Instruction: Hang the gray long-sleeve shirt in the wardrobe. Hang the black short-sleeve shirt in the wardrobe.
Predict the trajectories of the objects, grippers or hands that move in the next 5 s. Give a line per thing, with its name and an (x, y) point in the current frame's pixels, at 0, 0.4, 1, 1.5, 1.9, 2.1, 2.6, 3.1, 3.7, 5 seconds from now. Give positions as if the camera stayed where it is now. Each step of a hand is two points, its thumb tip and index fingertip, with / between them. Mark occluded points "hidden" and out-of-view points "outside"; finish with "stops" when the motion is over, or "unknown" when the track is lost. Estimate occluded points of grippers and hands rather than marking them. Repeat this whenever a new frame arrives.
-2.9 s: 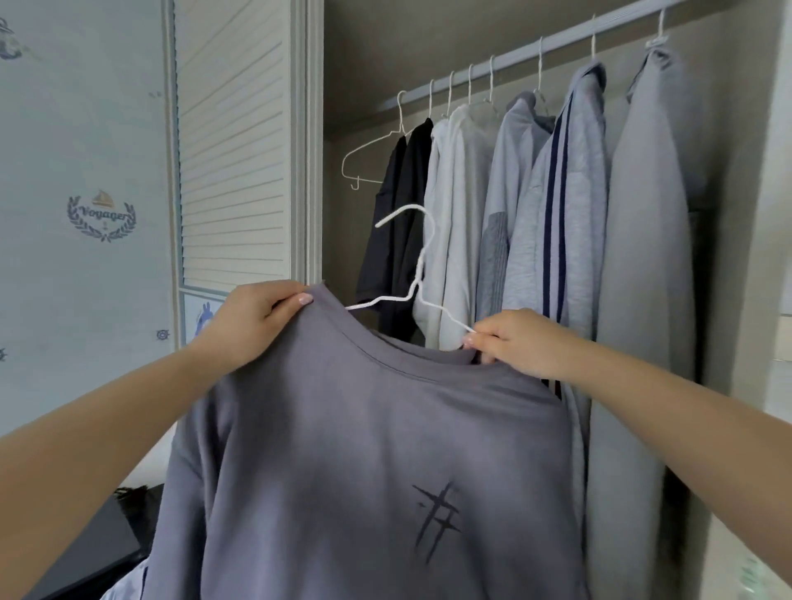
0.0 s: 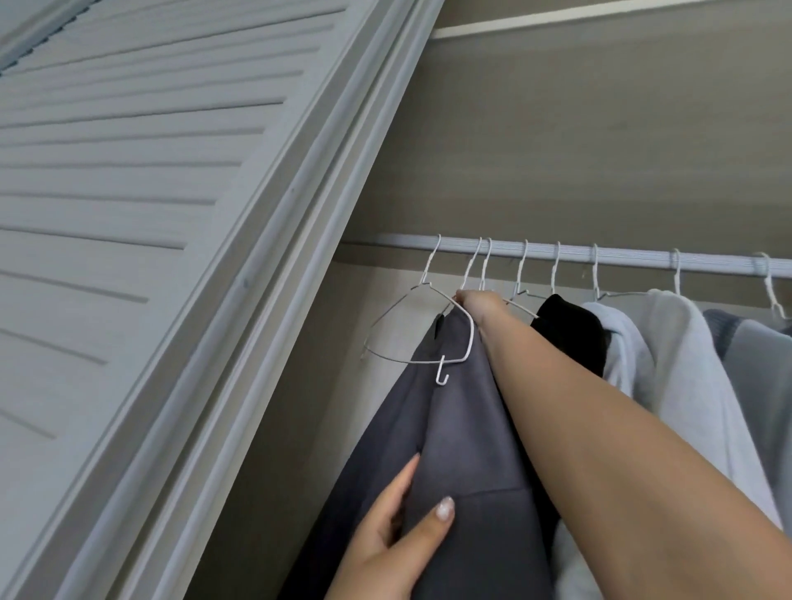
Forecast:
gray shirt with dark logo: (452, 476) (454, 569) outside stops
white wire hanger: (463, 294) (474, 277) hidden hidden hidden hidden hidden hidden hidden hidden
left hand: (456, 519)/(439, 453) outside/(453, 515) unknown
right hand: (457, 296)/(454, 300) (499, 305)/(478, 314) unknown

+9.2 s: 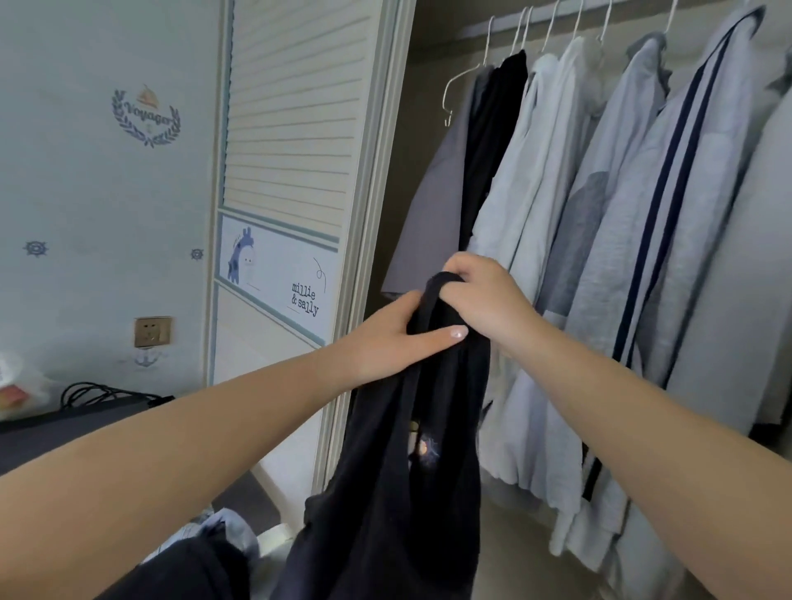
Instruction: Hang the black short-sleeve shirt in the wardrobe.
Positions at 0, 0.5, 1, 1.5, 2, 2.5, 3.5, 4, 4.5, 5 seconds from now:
black short-sleeve shirt: (408, 458) (446, 389) (403, 341) (411, 277) (397, 204) (365, 177) (375, 233) (324, 341) (300, 367) (310, 351)
white wire hanger: (468, 77) (468, 77) (468, 77) (468, 77) (471, 76) (475, 77) (473, 70) (484, 176) (455, 208) (406, 234)
left hand: (462, 328)/(456, 302) (371, 339)/(373, 336) (384, 218)/(370, 213) (386, 209)/(377, 206) (383, 148)/(383, 165) (369, 173)/(368, 187) (379, 175)/(380, 185) (322, 219)/(328, 218) (298, 223)/(320, 213) (349, 212)/(373, 209)
right hand: (438, 283)/(436, 290) (535, 225)/(504, 212) (500, 223)/(510, 230) (483, 180)/(493, 190) (429, 97)/(444, 86) (442, 91)/(443, 92) (449, 96)/(443, 93) (594, 192)/(564, 192) (625, 228)/(610, 233) (557, 238)/(540, 246)

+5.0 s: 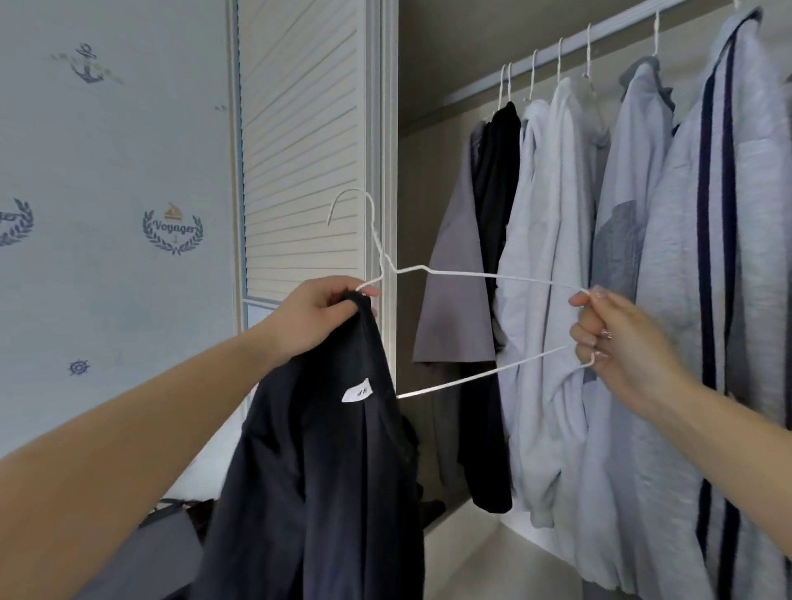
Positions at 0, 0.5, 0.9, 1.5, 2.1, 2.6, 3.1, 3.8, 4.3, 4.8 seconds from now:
black short-sleeve shirt: (328, 470) (351, 492) (345, 513) (413, 530) (450, 552) (468, 508) (498, 398) (431, 252) (451, 231) (466, 224)
white wire hanger: (421, 309) (442, 323) (385, 337) (414, 377) (468, 373) (462, 331) (470, 219) (426, 142) (457, 106) (473, 118)
left hand: (354, 301)/(378, 295) (363, 309)/(393, 293) (310, 328)/(349, 307) (359, 372)/(394, 357) (359, 363)/(381, 361) (383, 338)/(396, 317) (453, 243)/(474, 236) (416, 164)/(438, 169) (428, 145)/(437, 148) (463, 169)/(471, 159)
right hand: (594, 290)/(576, 304) (436, 461)/(423, 406) (448, 482)/(469, 505) (467, 434)/(502, 444) (532, 452)/(584, 457) (549, 400)/(502, 359) (500, 249)/(480, 236) (422, 156)/(419, 160) (443, 113)/(444, 120) (465, 126)/(466, 133)

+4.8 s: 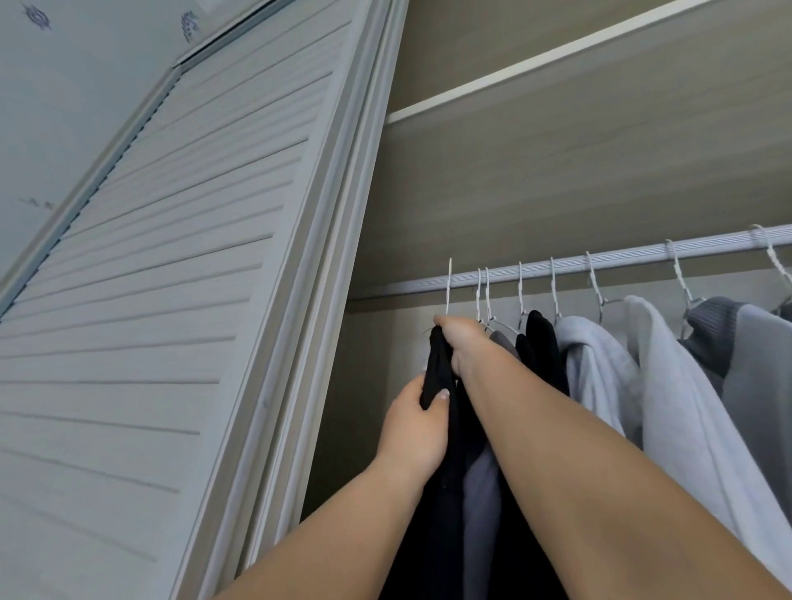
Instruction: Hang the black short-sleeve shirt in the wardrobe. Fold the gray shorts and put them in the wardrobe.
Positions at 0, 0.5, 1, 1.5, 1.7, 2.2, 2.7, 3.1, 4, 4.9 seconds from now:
black short-sleeve shirt: (433, 495) (421, 538) outside outside outside hidden hidden hidden hidden hidden
white wire hanger: (447, 312) (438, 321) (516, 312) hidden hidden hidden hidden hidden hidden hidden
left hand: (443, 389)/(455, 374) (437, 408)/(443, 387) (440, 506)/(383, 456) unknown
right hand: (430, 320)/(429, 329) (431, 327)/(430, 343) (495, 428)/(485, 408) unknown

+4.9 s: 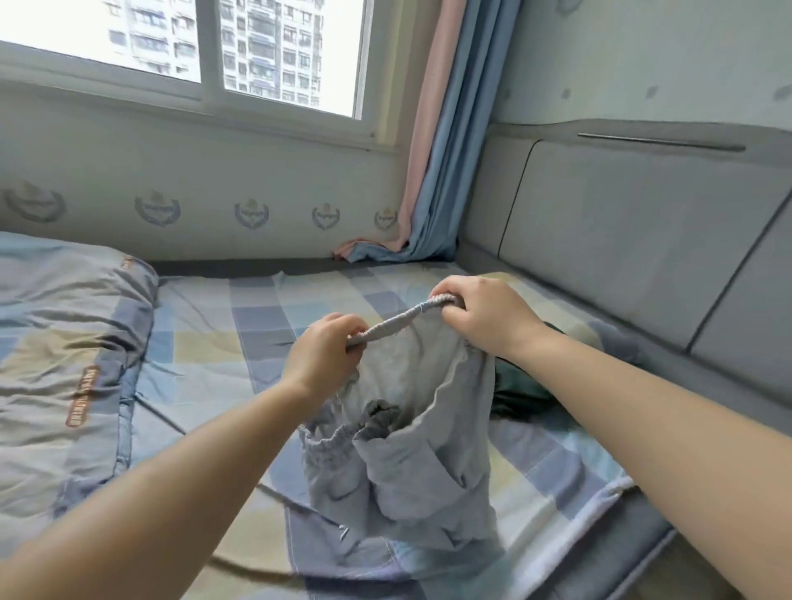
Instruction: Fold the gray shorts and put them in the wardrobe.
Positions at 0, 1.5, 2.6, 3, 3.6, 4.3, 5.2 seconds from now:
light gray drawstring shorts: (408, 427) (301, 384) (336, 300) (355, 336) (329, 552) (316, 580) (354, 561)
left hand: (359, 342)/(365, 337) (8, 243)/(84, 244) (134, 106)/(169, 109) (157, 260)/(177, 263) outside outside outside
right hand: (445, 305)/(429, 299) (496, 247)/(476, 252) (509, 185)/(500, 173) (521, 305)/(515, 295) outside (480, 508)/(490, 479) (452, 440)/(461, 407)

